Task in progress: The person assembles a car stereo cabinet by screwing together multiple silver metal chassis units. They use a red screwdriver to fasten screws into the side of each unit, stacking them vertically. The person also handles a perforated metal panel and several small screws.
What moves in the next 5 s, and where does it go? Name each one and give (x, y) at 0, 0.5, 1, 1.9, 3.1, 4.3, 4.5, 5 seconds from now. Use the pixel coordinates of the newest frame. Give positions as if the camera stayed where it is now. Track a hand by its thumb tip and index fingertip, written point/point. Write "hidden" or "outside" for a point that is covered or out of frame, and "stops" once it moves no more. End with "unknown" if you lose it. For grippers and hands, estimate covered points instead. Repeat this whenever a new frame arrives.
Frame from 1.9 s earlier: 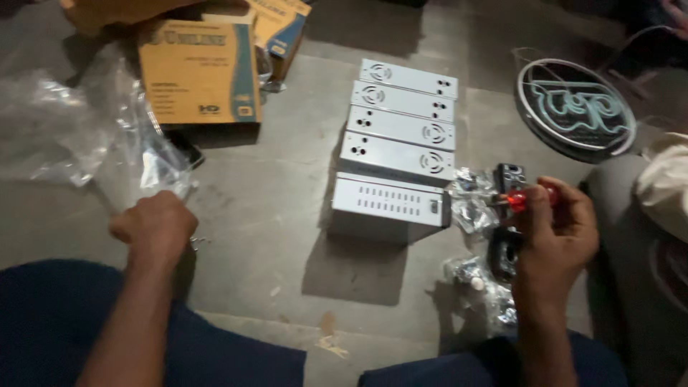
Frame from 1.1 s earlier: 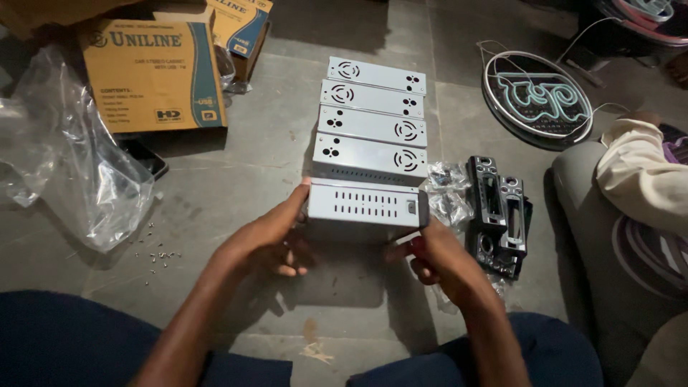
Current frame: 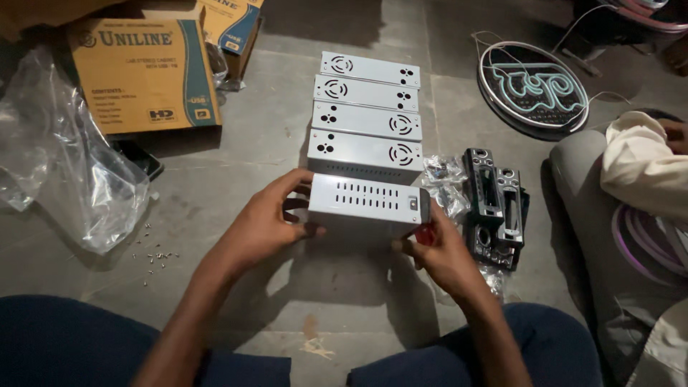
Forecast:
red-handled screwdriver: (425, 233) (472, 189) (434, 173) (416, 174) (416, 177) (425, 173) (418, 176) (424, 169)
silver metal chassis: (363, 210) (363, 203) (357, 194) stops
left hand: (325, 235)/(324, 185) (352, 213)/(329, 159) (369, 225)/(394, 182) (370, 218)/(388, 182) stops
right hand: (395, 246)/(406, 200) (463, 202)/(462, 167) (424, 184)/(431, 151) (413, 188)/(404, 154) (423, 176)/(411, 145) (414, 181)/(412, 152) (415, 184)/(407, 152) (416, 180)/(413, 150)

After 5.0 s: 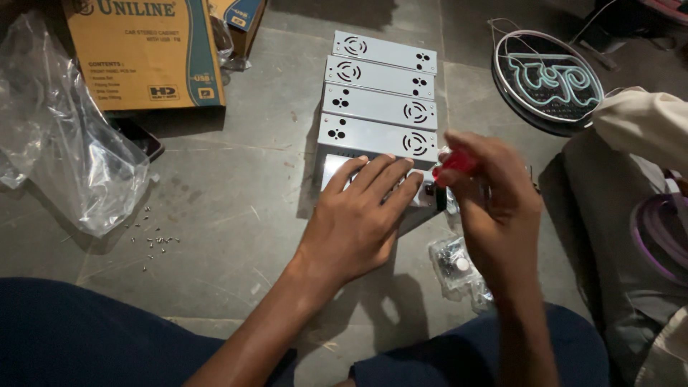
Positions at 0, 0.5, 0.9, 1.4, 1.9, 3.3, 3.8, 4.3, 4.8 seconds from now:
red-handled screwdriver: (455, 164) (449, 170) (455, 167) (449, 176) (462, 177) (481, 190) (447, 195) (444, 194) (440, 199)
left hand: (394, 214)/(414, 175) (394, 214)/(414, 177) (399, 222)/(415, 175) (423, 211)/(423, 174) (429, 202)/(431, 180) (436, 178)/(424, 170) (402, 167)/(388, 166) stops
right hand: (444, 176)/(444, 143) (442, 182)/(439, 151) (436, 180)/(447, 143) (447, 187)/(446, 150) (461, 181)/(466, 157) (500, 180)/(505, 159) (459, 185)/(464, 161) (443, 202)/(435, 176) (445, 204)/(434, 178)

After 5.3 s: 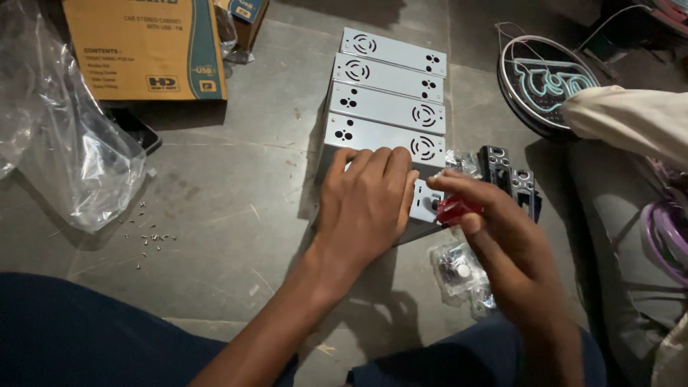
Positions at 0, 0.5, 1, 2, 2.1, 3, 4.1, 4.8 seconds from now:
red-handled screwdriver: (455, 210) (462, 206) (462, 206) (459, 201) (463, 202) (462, 202) (455, 206) (480, 207)
left hand: (414, 176)/(402, 173) (414, 178)/(400, 175) (413, 176)/(401, 173) (413, 176)/(401, 173) (413, 177)/(401, 174) (425, 204)/(427, 186) (426, 227)/(428, 214) (384, 155)/(377, 147)
right hand: (461, 217)/(444, 185) (448, 224)/(453, 184) (445, 225)/(447, 184) (454, 212)/(451, 184) (448, 211)/(450, 181) (456, 220)/(455, 177) (454, 221)/(459, 181) (493, 204)/(499, 182)

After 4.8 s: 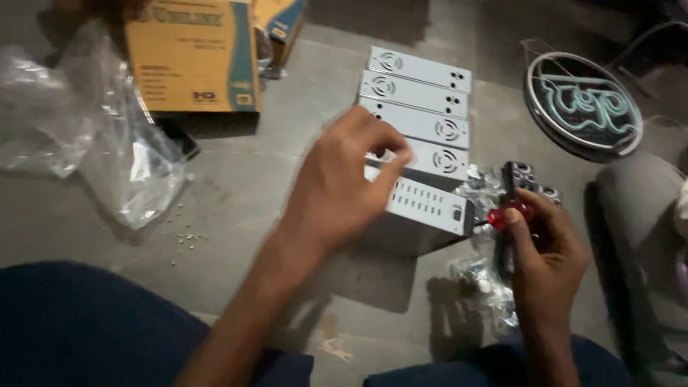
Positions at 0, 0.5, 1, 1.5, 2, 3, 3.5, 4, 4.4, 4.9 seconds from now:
red-handled screwdriver: (499, 217) (497, 223) (505, 228) hidden hidden (606, 242) hidden hidden hidden (476, 242)
silver metal chassis: (409, 213) (409, 213) (409, 213) (409, 216) (412, 211) (486, 226) (570, 193) (417, 205) (408, 206) (410, 194)
black plastic front panel: (469, 219) (469, 219) (469, 219) (472, 226) (481, 224) (632, 214) (652, 221) (538, 234) stops
left hand: (404, 165)/(397, 157) (199, 200)/(201, 202) (197, 198)/(190, 195) (345, 244)/(338, 200) (364, 244)/(354, 193) (440, 259)/(400, 214) (523, 235)/(470, 194) (398, 234)/(378, 171) (397, 230)/(385, 182) (405, 215)/(398, 144)
right hand: (512, 215)/(518, 194) (506, 219)/(515, 199) (526, 218)/(514, 206) (424, 264)/(438, 224) (434, 260)/(444, 246) (573, 212)/(599, 228) (607, 209)/(621, 224) (566, 213)/(580, 223) (521, 214)/(518, 213) (445, 236)/(460, 201)

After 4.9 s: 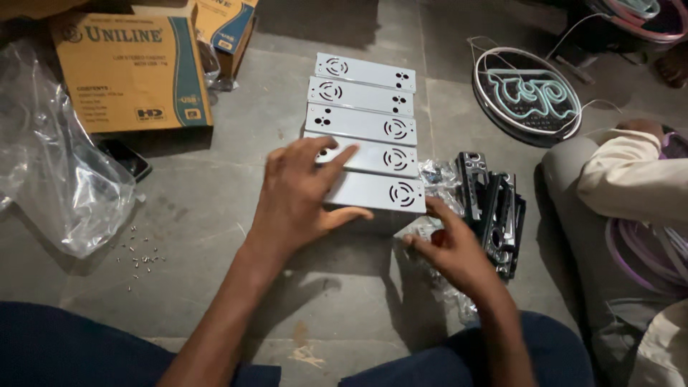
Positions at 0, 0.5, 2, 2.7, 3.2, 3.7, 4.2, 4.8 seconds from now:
red-handled screwdriver: (437, 238) hidden hidden hidden (342, 251) (283, 251) (275, 259) (271, 289)
silver metal chassis: (365, 198) (371, 200) (344, 273) (346, 276) (341, 277) (360, 283) (360, 284) (357, 288)
silver metal chassis: (362, 156) (362, 156) (347, 231) (351, 241) stops
silver metal chassis: (361, 124) (361, 124) (350, 193) (350, 204) stops
silver metal chassis: (360, 96) (360, 96) (353, 160) (347, 171) stops
silver metal chassis: (365, 72) (365, 72) (358, 130) (350, 141) stops
left hand: (364, 218)/(350, 151) (330, 82)/(309, 53) (360, 125)/(322, 137) (280, 176)/(258, 140) (300, 310)/(258, 239) (284, 295)/(263, 245) (287, 288)/(272, 265) (291, 302)/(280, 266)
right hand: (408, 235)/(421, 200) (391, 231)/(411, 186) (367, 303)/(386, 250) (446, 250)/(446, 249) (333, 265)/(336, 223) (277, 267)/(278, 222) (281, 279)/(260, 237) (289, 302)/(249, 267)

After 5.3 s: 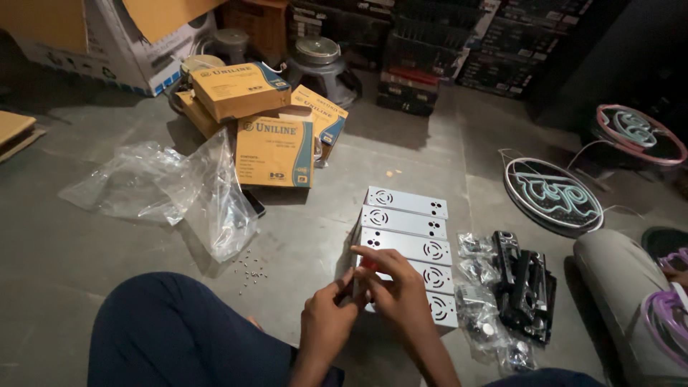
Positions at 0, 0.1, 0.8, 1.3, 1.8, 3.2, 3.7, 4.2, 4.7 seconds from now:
silver metal chassis: (406, 304) (401, 298) (405, 303) (407, 300) (407, 295) (406, 292) stops
left hand: (366, 287)/(350, 280) (365, 282)/(351, 282) (356, 287)/(354, 265) (360, 282)/(354, 263) (364, 274)/(357, 256) (364, 275)/(358, 266) stops
right hand: (360, 276)/(352, 248) (367, 284)/(350, 252) (362, 276)/(361, 247) (364, 277)/(364, 244) (367, 273)/(365, 242) (365, 275)/(359, 244) (366, 264)/(368, 241) (367, 274)/(361, 238) (360, 274)/(351, 245)

